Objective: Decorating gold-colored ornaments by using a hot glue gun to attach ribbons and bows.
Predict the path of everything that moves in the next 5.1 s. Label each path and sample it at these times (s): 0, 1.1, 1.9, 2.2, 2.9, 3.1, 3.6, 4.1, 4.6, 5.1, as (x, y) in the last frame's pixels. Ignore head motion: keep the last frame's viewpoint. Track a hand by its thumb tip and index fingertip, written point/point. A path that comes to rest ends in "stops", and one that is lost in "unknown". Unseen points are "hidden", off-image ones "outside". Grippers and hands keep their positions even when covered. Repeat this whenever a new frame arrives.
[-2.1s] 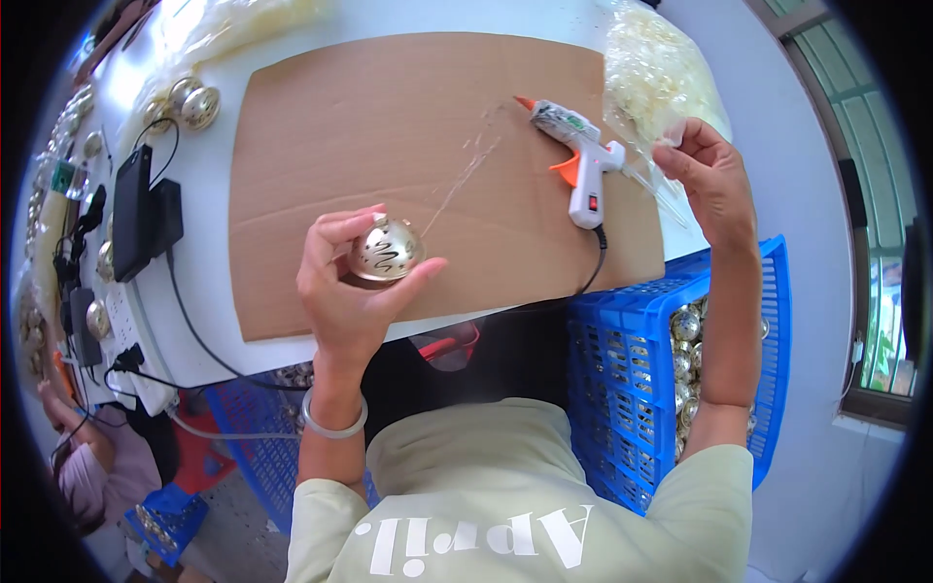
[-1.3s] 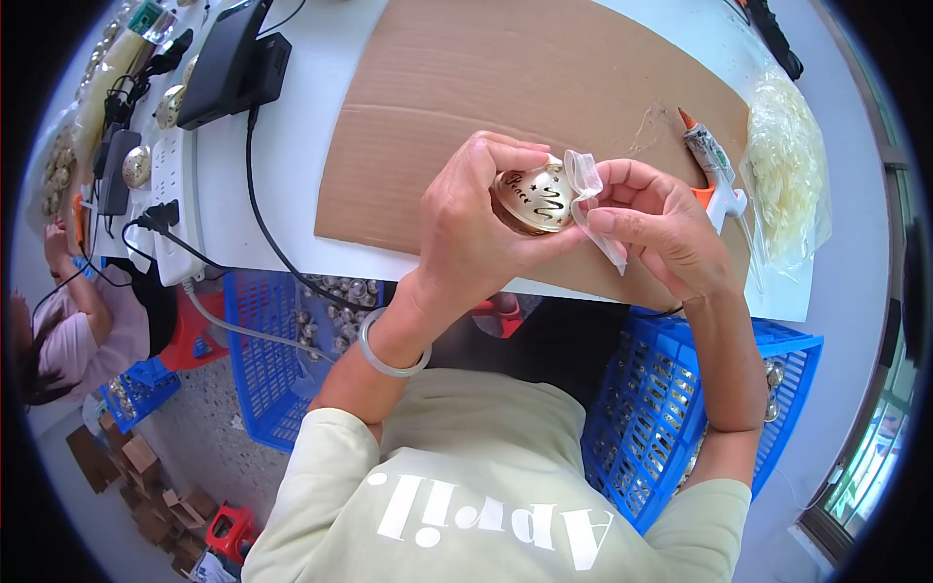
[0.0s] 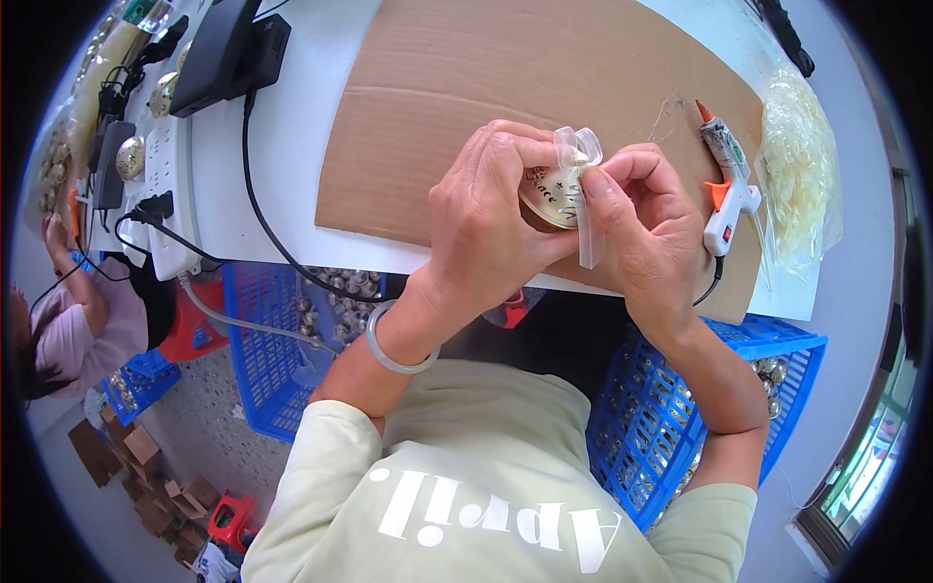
gold bell ornament: (554, 195) (553, 189) (549, 183) (548, 179) (549, 220) (528, 281) (353, 298) hidden hidden hidden
sheer cream ribbon bow: (580, 163) (575, 154) (577, 152) (576, 149) (588, 192) (559, 259) hidden hidden hidden hidden
gold bell ornament: hidden hidden hidden hidden hidden hidden hidden (820, 430) (662, 304) (623, 246)
left hand: (601, 210)/(551, 158) (585, 192)/(548, 152) (595, 210)/(532, 106) (591, 202)/(533, 98) (598, 256)/(507, 124) (569, 306)/(515, 206) (372, 293)/(336, 278) (376, 436)/(376, 404) (678, 375)/(669, 201) (634, 298)/(619, 168)
right hand: (589, 179)/(593, 178) (609, 204)/(587, 168) (614, 197)/(595, 163) (608, 195)/(591, 161) (680, 219)/(693, 187) (797, 262)/(816, 232) (743, 342)/(751, 331) (806, 444)/(826, 404) (628, 335)/(715, 312) (657, 240)/(658, 164)

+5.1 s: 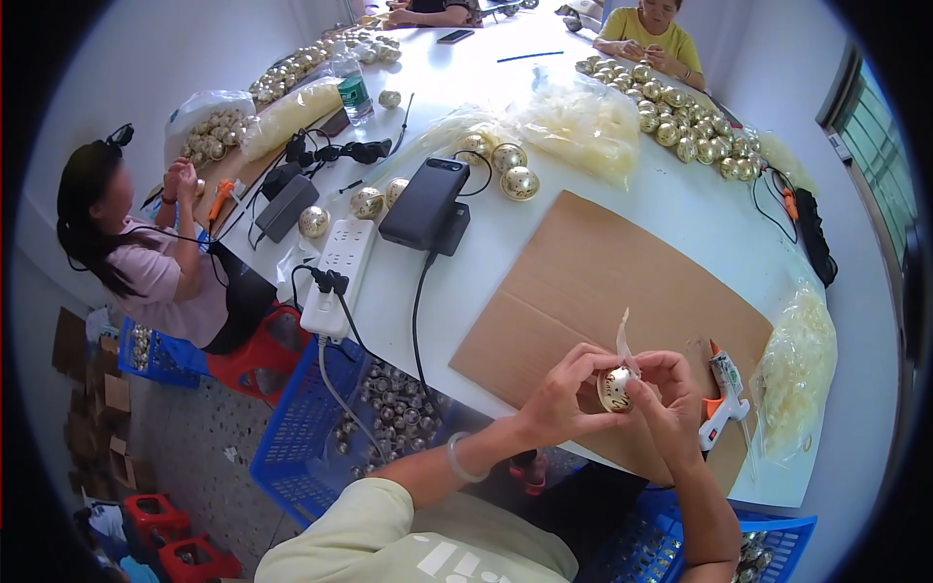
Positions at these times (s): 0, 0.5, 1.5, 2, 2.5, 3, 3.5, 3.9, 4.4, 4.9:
gold bell ornament: (618, 389) (627, 399) (620, 365) (641, 391) (638, 415) (627, 418) (632, 424) (635, 431) (586, 387) (589, 383)
white and orange hot glue gun: (727, 391) (727, 391) (727, 391) (727, 391) (727, 391) (727, 391) (727, 391) (727, 391) (730, 390) (752, 379)
left hand: (620, 414)/(622, 360) (630, 424)/(630, 371) (620, 388)/(625, 347) (630, 412)/(642, 374) (631, 433)/(649, 397) (617, 431)/(642, 400) (629, 437)/(648, 404) (638, 441)/(652, 408) (586, 397)/(591, 362) (590, 393)/(595, 359)
right hand: (630, 386)/(638, 360) (657, 385)/(656, 382) (672, 363)/(664, 365) (687, 373)/(687, 354) (662, 359)/(652, 355) (657, 356)/(644, 361) (653, 363)/(640, 363) (637, 375)/(631, 374) (712, 416)/(728, 436) (737, 410)/(749, 408)

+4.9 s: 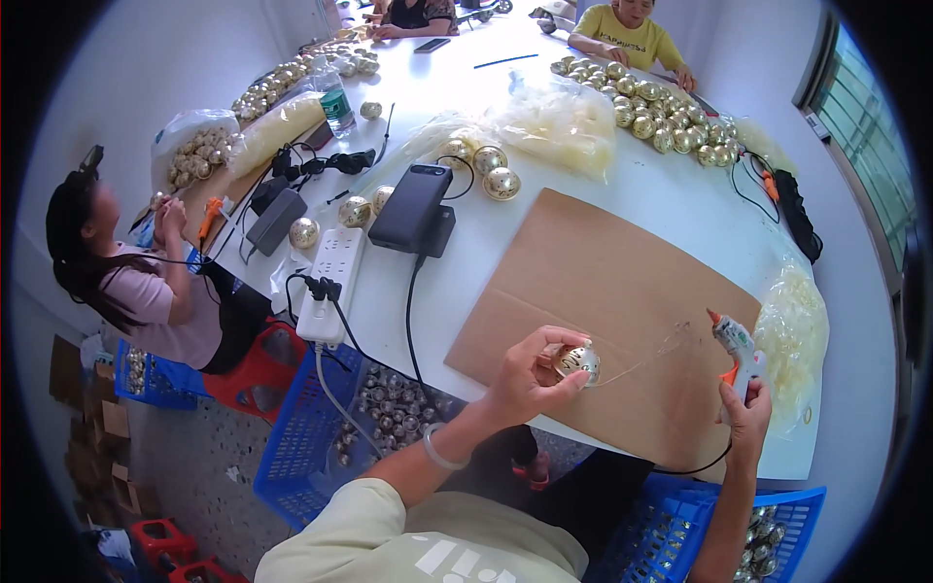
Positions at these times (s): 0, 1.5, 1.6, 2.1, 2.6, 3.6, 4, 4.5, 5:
gold bell ornament: (576, 364) (582, 354) (582, 354) (583, 355) (582, 353) (593, 370) (603, 371) (607, 362) (616, 355)
white and orange hot glue gun: (741, 353) (667, 365) (666, 366) (668, 365) (666, 365) (719, 356) (706, 348) stops
left hand: (578, 374)/(580, 341) (588, 369)/(587, 334) (588, 369)/(586, 332) (589, 369)/(588, 334) (588, 368)/(586, 333) (595, 385)/(598, 347) (601, 385)/(607, 348) (606, 375)/(611, 338) (615, 366)/(613, 331)
right hand: (728, 382)/(740, 380) (658, 381)/(644, 385) (658, 381)/(643, 386) (659, 378)/(645, 381) (657, 377)/(646, 382) (740, 372)/(720, 373) (786, 380)/(791, 375) (803, 364)/(804, 370) (784, 376)/(785, 371)

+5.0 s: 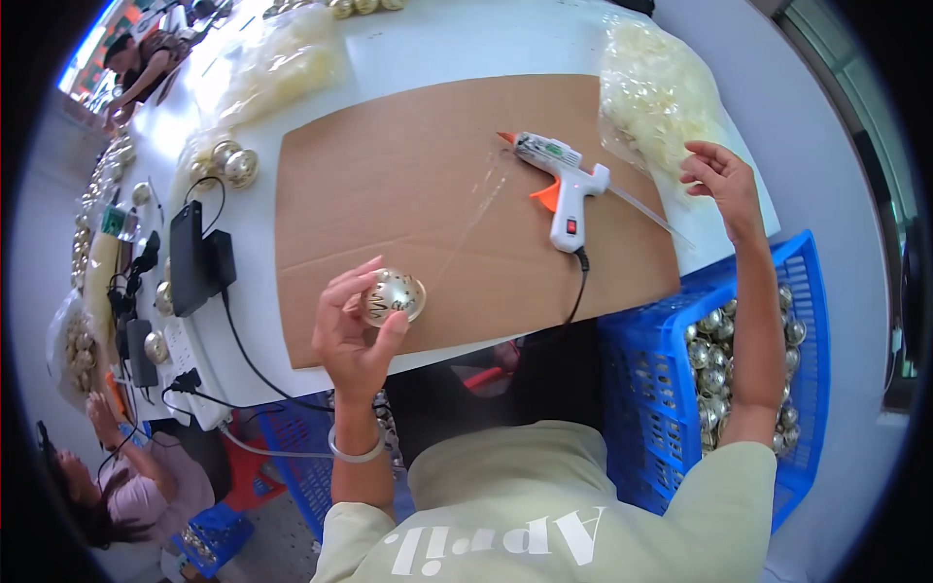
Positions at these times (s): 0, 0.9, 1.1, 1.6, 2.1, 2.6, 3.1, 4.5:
gold bell ornament: (392, 297) (396, 298) (385, 302) (357, 327) (352, 337) (368, 340) (370, 336) (359, 338)
sheer cream ribbon bow: hidden (674, 161) (675, 142) (464, 218) (370, 359) (384, 333) (373, 325) (369, 323)
left hand: (401, 310)/(367, 273) (402, 309)/(370, 273) (394, 313)/(362, 278) (372, 334)/(337, 304) (373, 348)/(339, 316) (393, 354)/(359, 319) (393, 347)/(359, 312) (385, 351)/(347, 315)
right hand: (691, 157)/(690, 149) (672, 158)/(675, 148) (675, 136)/(677, 128) (475, 226)/(461, 208) (372, 346)/(371, 337) (386, 323)/(389, 313) (401, 301)/(389, 288) (414, 333)/(363, 324)

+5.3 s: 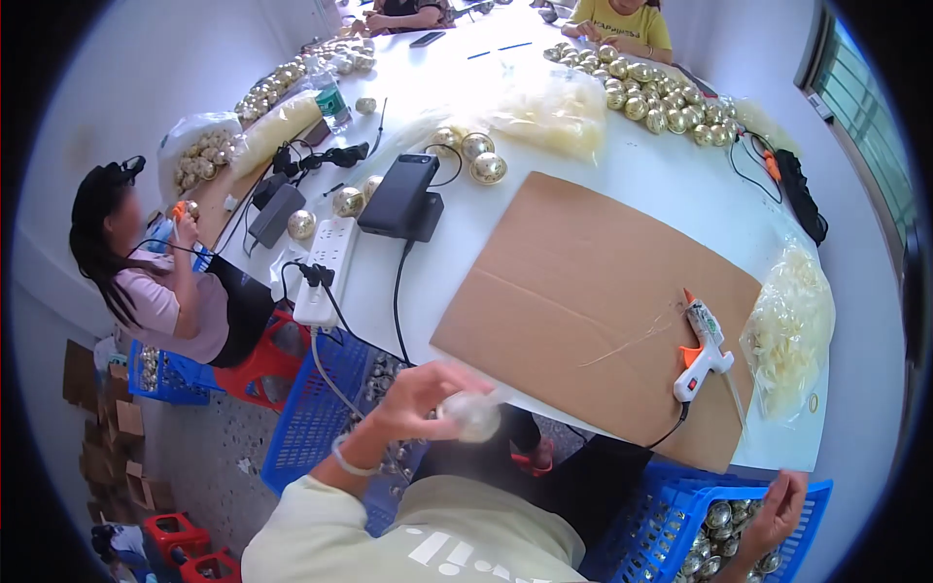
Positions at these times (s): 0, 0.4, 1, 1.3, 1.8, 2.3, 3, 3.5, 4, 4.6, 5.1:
gold bell ornament: (469, 417) (421, 413) hidden hidden hidden hidden hidden hidden hidden hidden hidden
gold bell ornament: hidden hidden hidden (775, 500) (566, 324) (568, 324) (557, 320) (566, 330) (569, 346) (576, 355) (557, 329)
left hand: (459, 434)/(470, 390) (418, 409)/(417, 398) (430, 445)/(439, 438) (493, 396)/(511, 380) (573, 344)/(573, 294) (572, 351)/(563, 282) (569, 348)/(561, 291) (577, 359)/(573, 314) (585, 382)/(579, 329) (589, 389)/(588, 338) (581, 356)/(560, 309)
right hand: (782, 483)/(779, 481) (721, 512)/(740, 500) (705, 527)/(715, 522) (770, 518)/(788, 480) (571, 354)/(577, 309) (577, 337)/(585, 307) (604, 328)/(602, 326) (619, 314)/(613, 311) (632, 290)/(620, 291) (600, 292)/(595, 296) (668, 333)/(686, 348)

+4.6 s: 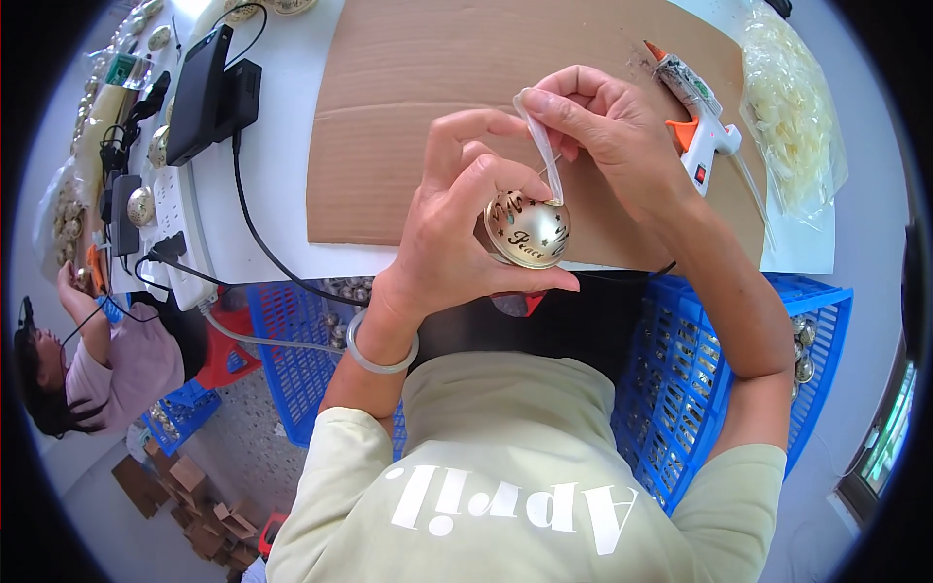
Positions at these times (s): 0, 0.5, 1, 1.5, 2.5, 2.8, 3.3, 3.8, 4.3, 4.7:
white and orange hot glue gun: (701, 115) (698, 118) (712, 103) (655, 143) (637, 155) (634, 152) (633, 151) (723, 108) (695, 112) (695, 112)
gold bell ornament: (528, 227) (472, 190) (453, 192) (447, 187) (457, 188) (455, 187) (452, 187) (490, 166) (509, 153) (517, 153)
left hand: (572, 280)/(541, 192) (538, 225)/(464, 150) (519, 218)/(436, 156) (515, 207)/(426, 155) (511, 209)/(434, 152) unknown
right hand: (535, 91)/(528, 100) (685, 145)/(715, 166) (720, 177)/(701, 151) (634, 235)/(610, 186) (615, 235)/(601, 204) (610, 234)/(600, 203) (607, 230)/(599, 200) (710, 165)/(686, 137) (771, 162)/(758, 159) (790, 135)/(791, 127)

